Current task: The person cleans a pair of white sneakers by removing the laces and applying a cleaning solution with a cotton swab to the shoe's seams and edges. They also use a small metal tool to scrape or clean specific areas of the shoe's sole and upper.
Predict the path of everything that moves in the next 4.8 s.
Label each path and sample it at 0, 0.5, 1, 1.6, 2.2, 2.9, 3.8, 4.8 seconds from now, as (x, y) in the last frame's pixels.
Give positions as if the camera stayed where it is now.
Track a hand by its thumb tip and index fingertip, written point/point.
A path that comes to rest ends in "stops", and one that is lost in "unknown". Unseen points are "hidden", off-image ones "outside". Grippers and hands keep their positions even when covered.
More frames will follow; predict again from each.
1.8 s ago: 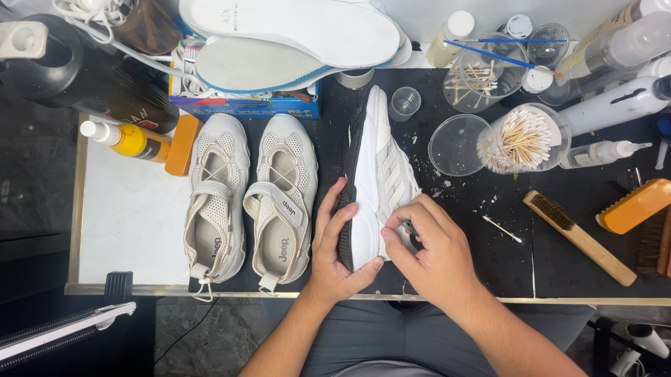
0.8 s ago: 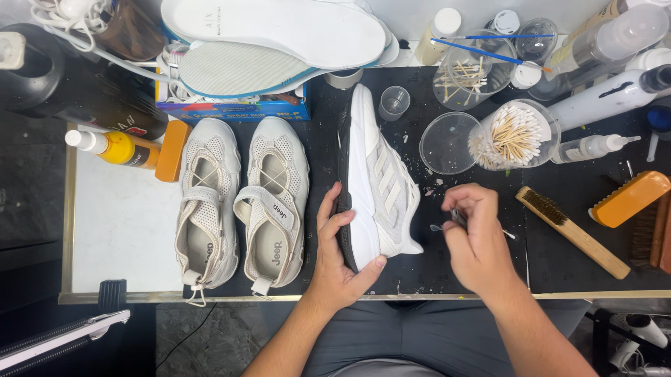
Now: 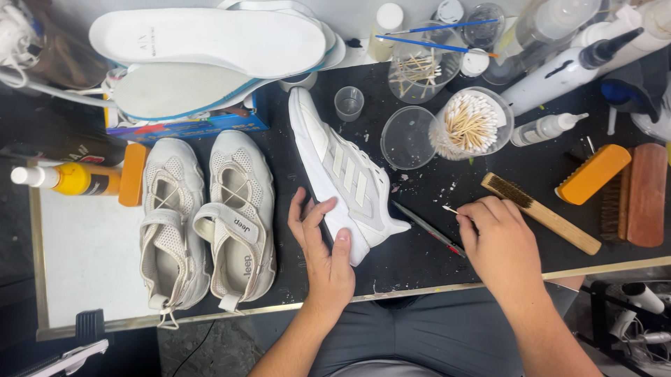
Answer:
white three-striped sneaker: (341, 176) (335, 180) (333, 188) (326, 177) stops
wooden cotton swab: (456, 212) (488, 170) (442, 121) (593, 141) (608, 191) (549, 226) (529, 227) (531, 231)
small clear measuring cup: (349, 103) (349, 103) (349, 103) (352, 104) (410, 145) (431, 188) stops
small clear dropper bottle: (545, 129) (545, 129) (545, 129) (543, 130) (527, 161) (488, 182) (483, 172) (487, 173)
left hand: (345, 229)/(330, 199) (330, 212)/(288, 175) (334, 220)/(283, 189) (351, 133)/(344, 91) (402, 163)/(413, 124) (426, 208)/(433, 168) (425, 210)/(426, 169) (426, 211)/(425, 170)
right hand: (461, 220)/(464, 216) (470, 176)/(476, 167) (453, 135)/(460, 134) (523, 142)/(566, 151) (514, 175)/(568, 180) (489, 187)/(532, 211) (498, 194)/(525, 203) (498, 194)/(524, 203)

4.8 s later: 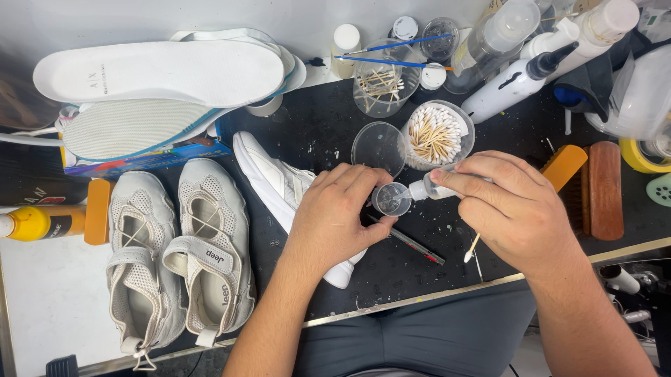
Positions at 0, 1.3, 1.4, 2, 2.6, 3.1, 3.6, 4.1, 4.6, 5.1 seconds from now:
white three-striped sneaker: (289, 197) (289, 197) (289, 197) (289, 197) (307, 214) (305, 223) (286, 210) (305, 215) (286, 201) (288, 204)
wooden cotton swab: (474, 244) (537, 183) (560, 168) (561, 152) (414, 159) (397, 150) (383, 142) (369, 134) (353, 246) (350, 263)
small clear measuring cup: (392, 199) (346, 148) (323, 132) (325, 128) (304, 137) stops
small clear dropper bottle: (436, 185) (493, 142) (511, 134) (504, 132) stops
left hand: (391, 221)/(386, 182) (353, 173)/(339, 132) (330, 155)/(315, 117) (328, 147)/(312, 111) (318, 246)/(267, 206) (305, 260)/(266, 213) (300, 252)/(252, 208) (306, 248)/(247, 205) (282, 224)/(223, 195) (285, 231)/(230, 197)
right hand: (453, 201)/(478, 209) (481, 159)/(522, 178) (499, 145)/(533, 167) (516, 146)/(552, 164) (405, 169)/(416, 164) (315, 135)/(317, 122) (308, 134)/(315, 128) (375, 147)/(378, 143) (368, 259)/(367, 248) (343, 265)/(343, 253)

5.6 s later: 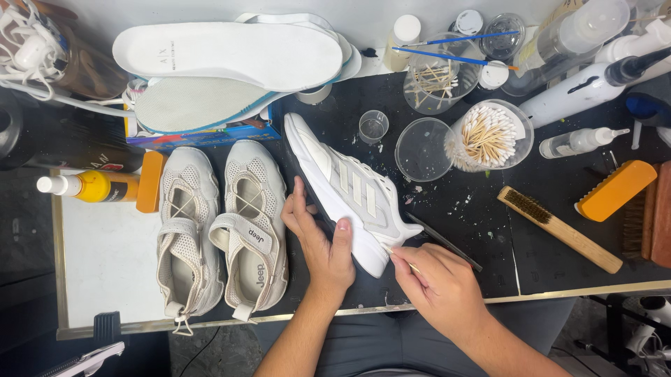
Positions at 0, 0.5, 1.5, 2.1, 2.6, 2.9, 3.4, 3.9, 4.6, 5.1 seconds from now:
white three-striped sneaker: (347, 193) (347, 193) (345, 194) (344, 193) (343, 194) (344, 195) (343, 194) (343, 194) (343, 205) (361, 207)
left hand: (346, 221)/(296, 181) (347, 222)/(297, 182) (344, 222)/(295, 182) (344, 222)/(295, 181) (344, 222)/(295, 182) (344, 222)/(294, 182) (344, 223)/(295, 182) (342, 222)/(293, 183) (336, 235)/(290, 195) (364, 244)/(311, 205)
right hand: (395, 259)/(396, 247) (393, 258)/(395, 246) (396, 261)/(398, 250) (395, 261)/(396, 250) (394, 262)/(397, 250) (395, 262)/(397, 250) (395, 262)/(398, 252) (393, 262)/(397, 251) (445, 241)/(449, 237) (466, 231)/(480, 207)

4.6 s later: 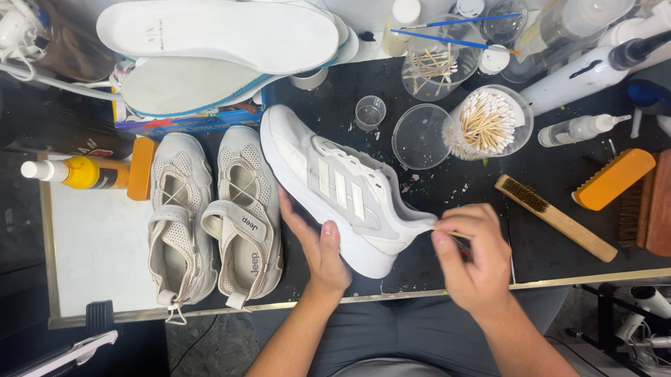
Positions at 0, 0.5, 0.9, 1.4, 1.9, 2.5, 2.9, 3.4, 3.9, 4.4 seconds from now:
white three-striped sneaker: (338, 194) (358, 196) (351, 198) (344, 199) (341, 199) (334, 195) (334, 188) stops
metal utility knife: (459, 245) (459, 245) (459, 245) (459, 245) (459, 245) (459, 245) (448, 234) (437, 240) (411, 230) (410, 229)
left hand: (330, 223)/(283, 184) (359, 233)/(305, 193) (371, 238)/(301, 207) (374, 240)/(296, 216) (374, 237)/(295, 216) (365, 233)/(287, 208) (349, 224)/(280, 192) stops
right hand: (441, 229)/(445, 225) (462, 219)/(477, 195) (418, 251)/(425, 235) (417, 246)/(419, 236) (415, 245)/(423, 240) (435, 234)/(446, 218) (439, 240)/(446, 217) (440, 252)/(436, 229) (416, 240)/(412, 223) (412, 238)/(412, 223)

